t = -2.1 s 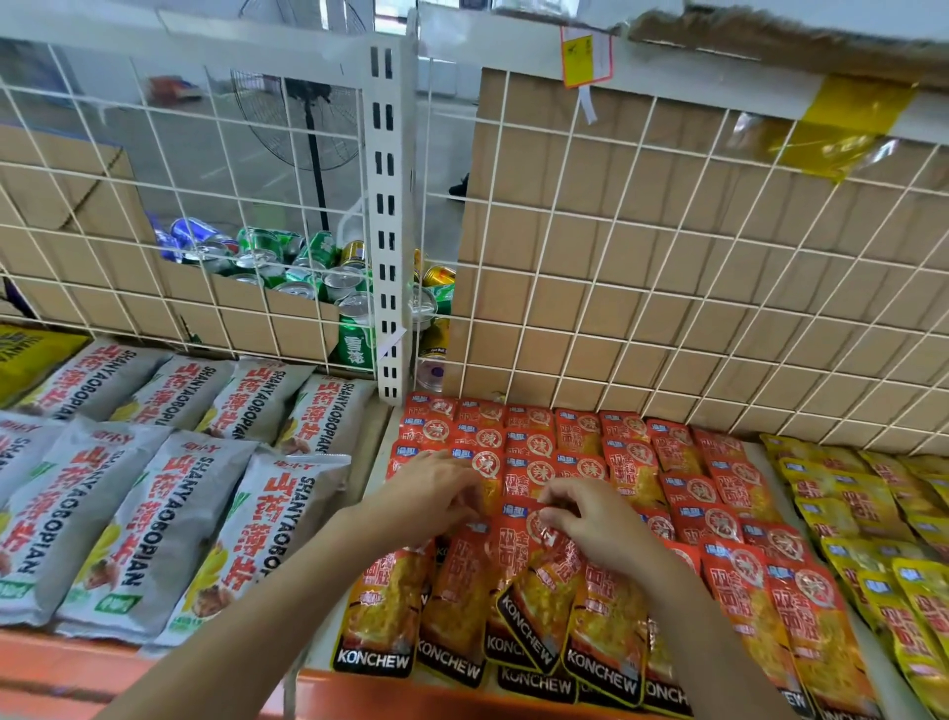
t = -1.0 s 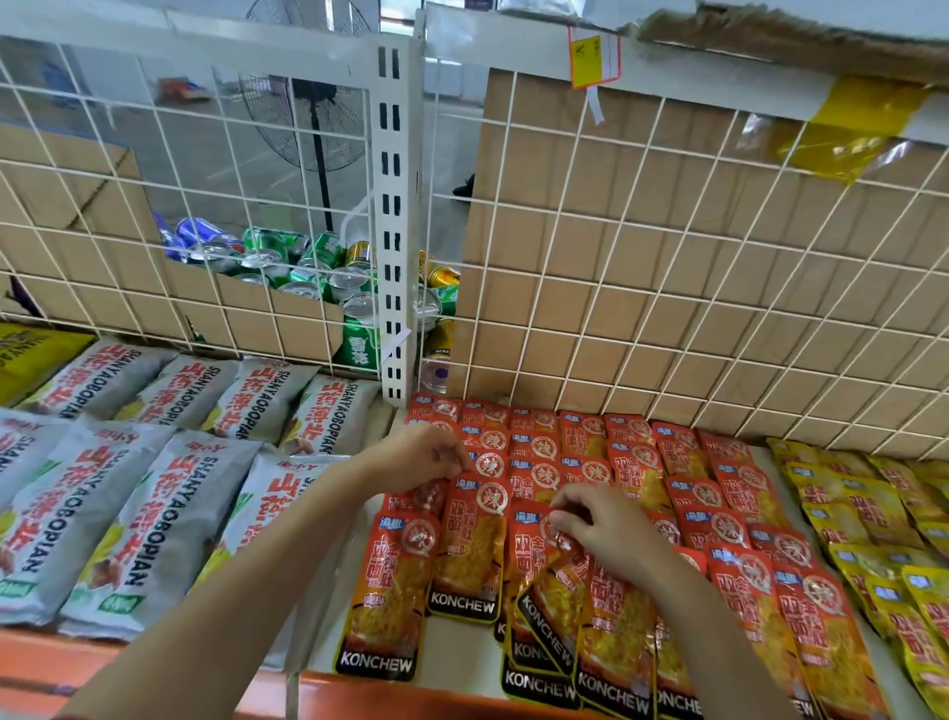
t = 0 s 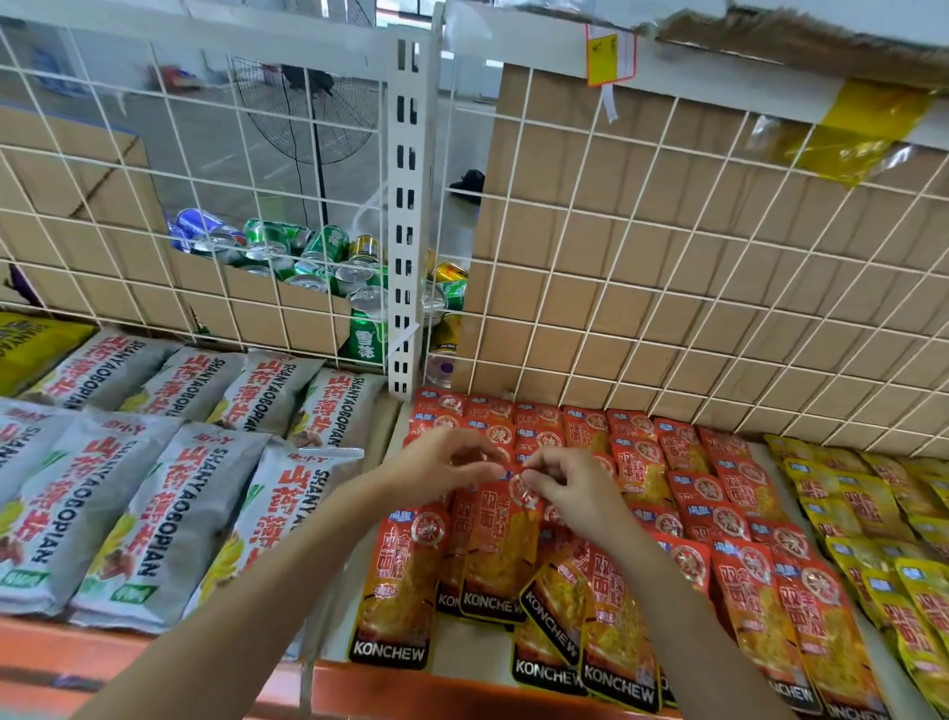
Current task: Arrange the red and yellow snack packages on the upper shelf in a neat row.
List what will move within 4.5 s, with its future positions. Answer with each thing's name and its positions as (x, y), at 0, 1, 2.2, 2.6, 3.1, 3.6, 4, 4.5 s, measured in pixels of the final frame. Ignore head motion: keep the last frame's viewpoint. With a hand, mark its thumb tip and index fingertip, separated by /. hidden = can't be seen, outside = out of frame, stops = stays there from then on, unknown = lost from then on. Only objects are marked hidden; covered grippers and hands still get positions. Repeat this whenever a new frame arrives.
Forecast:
red and yellow KONCHEW snack packet: (457, 552) (457, 552) (483, 496) stops
red and yellow KONCHEW snack packet: (500, 548) (475, 597) stops
left hand: (502, 468)/(507, 466) (480, 512)/(483, 499) (475, 637)/(507, 579) (476, 633)/(507, 578) (485, 625)/(514, 562) (487, 622)/(516, 558) (490, 593)/(512, 516) (495, 588)/(511, 513)
right hand: (515, 471)/(517, 481) (523, 576)/(533, 493) (493, 478)/(503, 485) (494, 472)/(502, 479) (494, 469)/(500, 478) (494, 467)/(502, 476) (482, 460)/(489, 425) (482, 466)/(485, 443)

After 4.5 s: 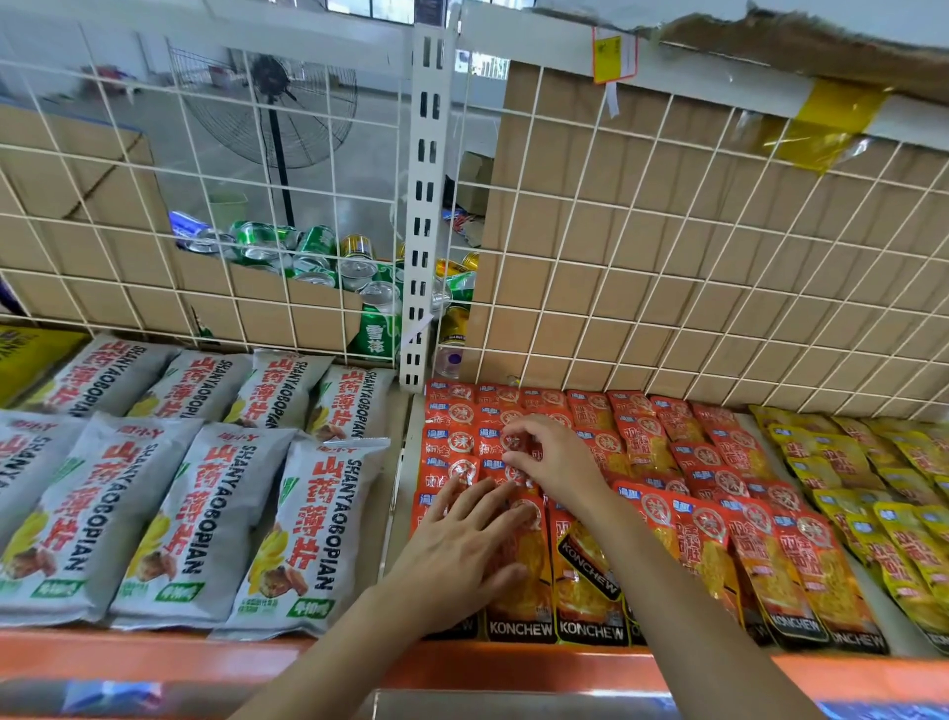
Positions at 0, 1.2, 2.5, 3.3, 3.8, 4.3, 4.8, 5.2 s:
red and yellow KONCHEW snack packet: (596, 552) (596, 552) (648, 545) (678, 539) (677, 548) stops
red and yellow KONCHEW snack packet: (648, 583) (648, 583) (696, 593) (641, 552) stops
red and yellow KONCHEW snack packet: (589, 603) (589, 603) (589, 603) (550, 583) (565, 574) stops
left hand: (534, 556)/(538, 487) (530, 510)/(531, 482) (618, 511)/(634, 476) (602, 491)/(597, 465) (514, 415)/(513, 397) (513, 404)/(521, 391) (518, 403)/(521, 388) (512, 405)/(511, 404)
right hand: (502, 448)/(501, 427) (582, 422)/(579, 409) (648, 496)/(638, 457) (666, 468)/(646, 460) (578, 417)/(569, 398) (547, 408)/(546, 394) (544, 411)/(542, 398) (547, 410)/(551, 407)

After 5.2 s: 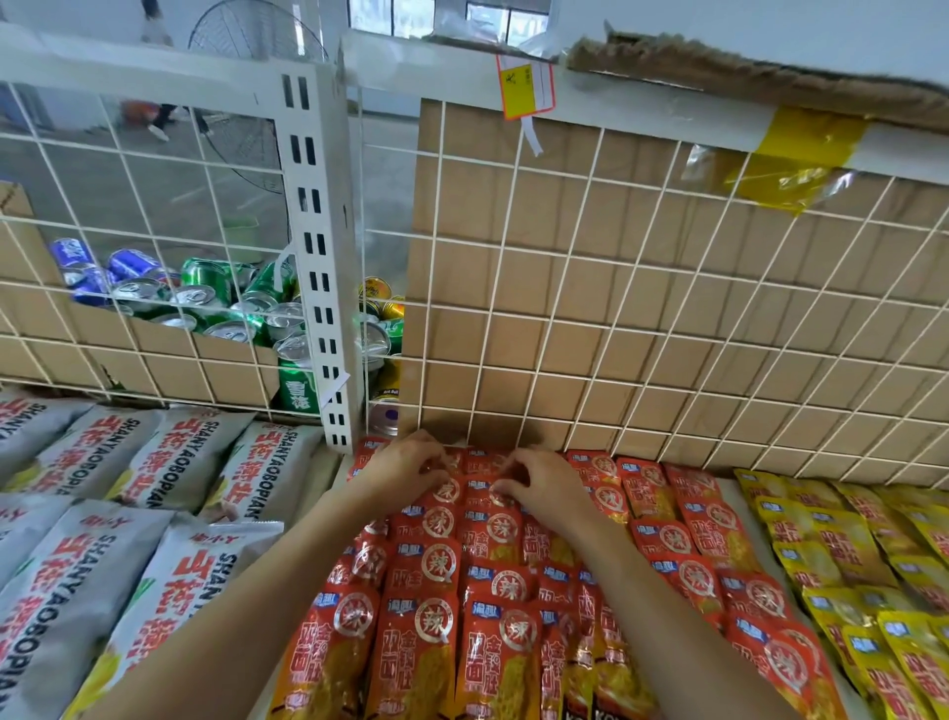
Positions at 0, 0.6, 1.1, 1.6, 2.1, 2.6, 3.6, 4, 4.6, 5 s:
left hand: (450, 470)/(453, 468) (441, 454)/(446, 451) (444, 501)/(444, 494) (442, 496)/(443, 492) (479, 515)/(482, 462) (480, 518)/(482, 463) (472, 548)/(482, 527) (495, 567)/(493, 547) (485, 551)/(486, 539) (485, 550)/(487, 538)
right hand: (489, 478)/(498, 471) (494, 474)/(496, 465) (491, 506)/(506, 504) (492, 499)/(502, 500) (498, 470)/(507, 466) (499, 465)/(508, 467) (513, 564)/(521, 558) (498, 613)/(518, 590) (505, 590)/(515, 592) (499, 592)/(504, 589)

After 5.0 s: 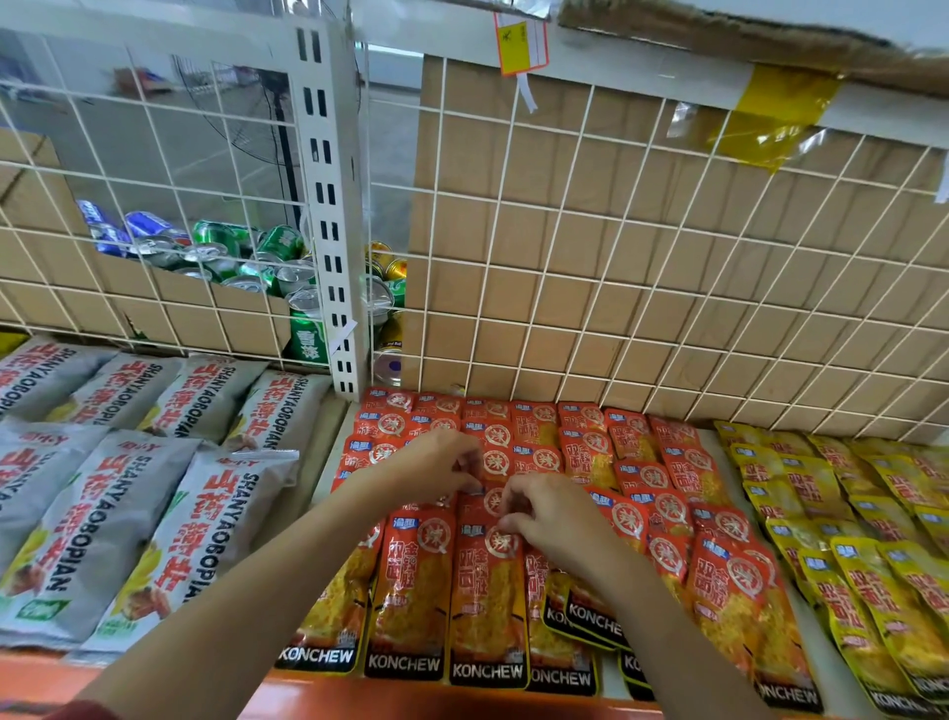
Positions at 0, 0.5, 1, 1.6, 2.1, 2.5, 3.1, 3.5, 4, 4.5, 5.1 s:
red and yellow KONCHEW snack packet: (609, 564) (609, 564) (609, 564) (609, 564) (609, 564) (609, 564) (609, 575) (605, 577) (625, 560) (650, 541) (650, 536)
red and yellow KONCHEW snack packet: (558, 589) (558, 589) (558, 589) (558, 589) (558, 589) (558, 589) (556, 583) (580, 581) (609, 568) (695, 634) (695, 634)
left hand: (480, 481)/(483, 472) (480, 476)/(484, 471) (475, 477)/(486, 466) (467, 472)/(474, 468) (467, 474)/(474, 470) (472, 465)/(477, 461) (548, 507)/(558, 487) (585, 530)/(577, 478) (594, 513)/(591, 462) (606, 510)/(608, 468) (527, 464)/(535, 439)
right hand: (492, 514)/(497, 512) (488, 513)/(493, 508) (488, 513)/(495, 510) (487, 513)/(500, 512) (490, 511)/(499, 514) (498, 498)/(505, 496) (594, 522)/(601, 481) (602, 555)/(609, 483) (616, 540)/(634, 462) (632, 511)/(644, 459) (648, 487)/(661, 444)

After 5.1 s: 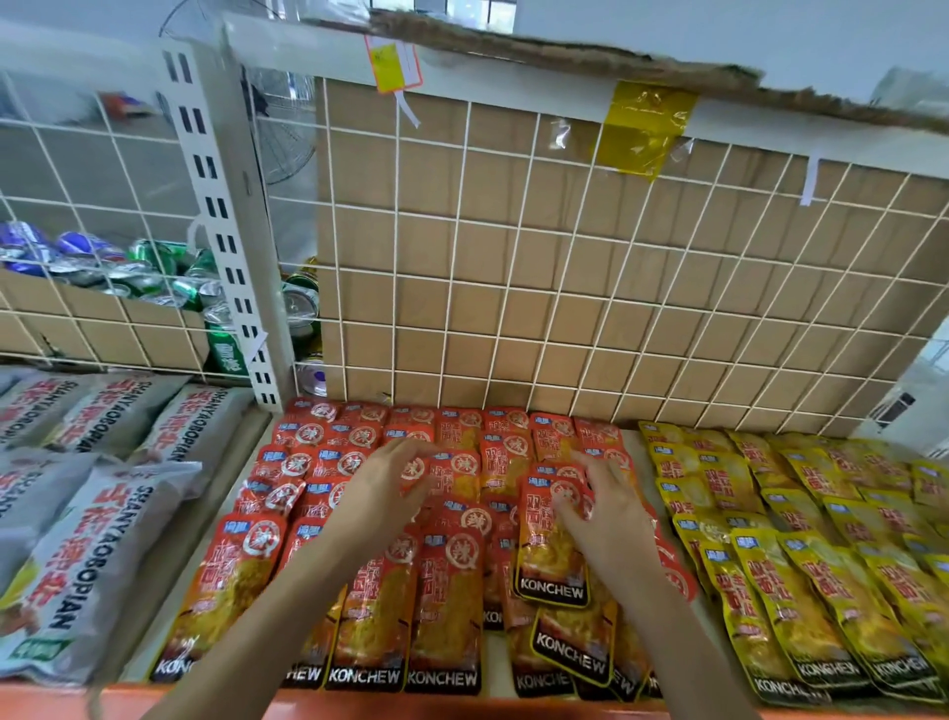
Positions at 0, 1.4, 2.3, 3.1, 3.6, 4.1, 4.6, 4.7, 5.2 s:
red and yellow KONCHEW snack packet: (552, 534) (554, 554) (554, 554) (554, 554) (554, 554) (554, 543) stops
red and yellow KONCHEW snack packet: (449, 597) (449, 597) (456, 573) (457, 579) (457, 579) (458, 579) (456, 579) (456, 577) (454, 555)
left hand: (432, 468)/(443, 443) (456, 439)/(449, 436) (447, 418)/(451, 424) (445, 426)/(452, 427) (449, 418)/(455, 415) (466, 524)/(472, 486) (465, 537)/(465, 502) (464, 531)/(466, 504) (456, 496)/(466, 481)
right hand: (552, 486)/(568, 444) (454, 504)/(471, 501) (452, 448)/(455, 449) (453, 446)/(455, 450) (463, 437)/(471, 437) (544, 478)/(545, 469) (541, 507)/(554, 474) (543, 507)/(555, 474) (544, 503)/(563, 464)

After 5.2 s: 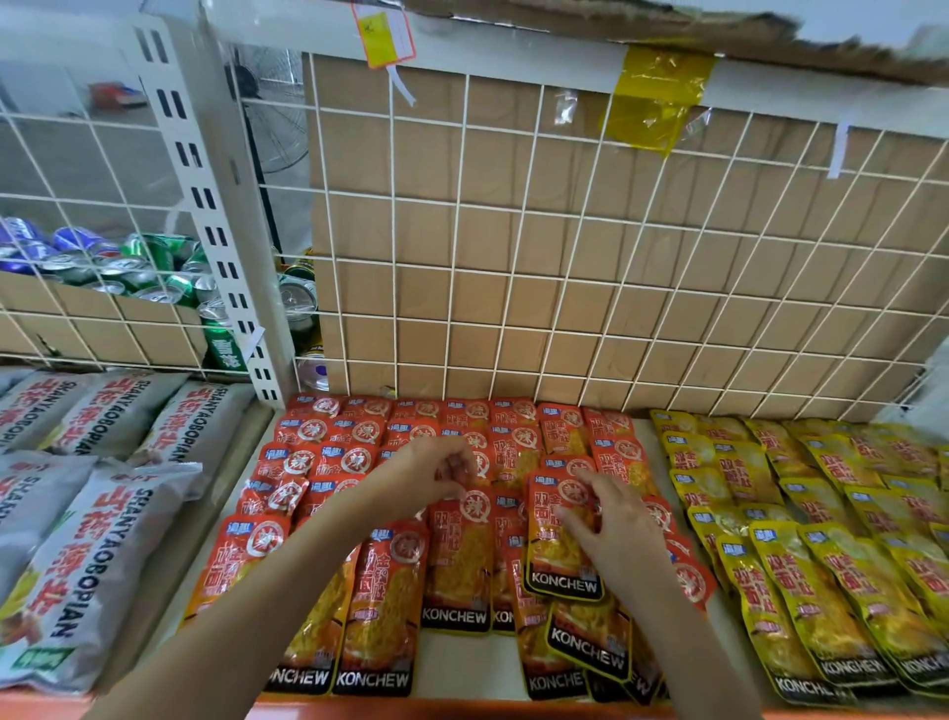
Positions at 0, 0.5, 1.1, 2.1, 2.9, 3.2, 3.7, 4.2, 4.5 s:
red and yellow KONCHEW snack packet: (564, 534) (563, 529) (566, 534) (460, 610) (451, 613) stops
red and yellow KONCHEW snack packet: (461, 557) (442, 542) (442, 542) (442, 542) (438, 513) stops
left hand: (463, 491)/(473, 476) (444, 469)/(454, 465) (449, 486)/(457, 480) (424, 547)/(437, 475) (431, 579)/(449, 487) (434, 584)/(448, 490) (441, 582)/(444, 488) (433, 586)/(441, 486) (450, 559)/(434, 480)
right hand: (553, 498)/(573, 456) (551, 500)/(575, 458) (582, 470)/(577, 459) (464, 518)/(467, 511) (470, 502)/(476, 496) (478, 483)/(491, 479) (478, 478)/(488, 484) (474, 473)/(484, 479) (477, 472)/(484, 476)

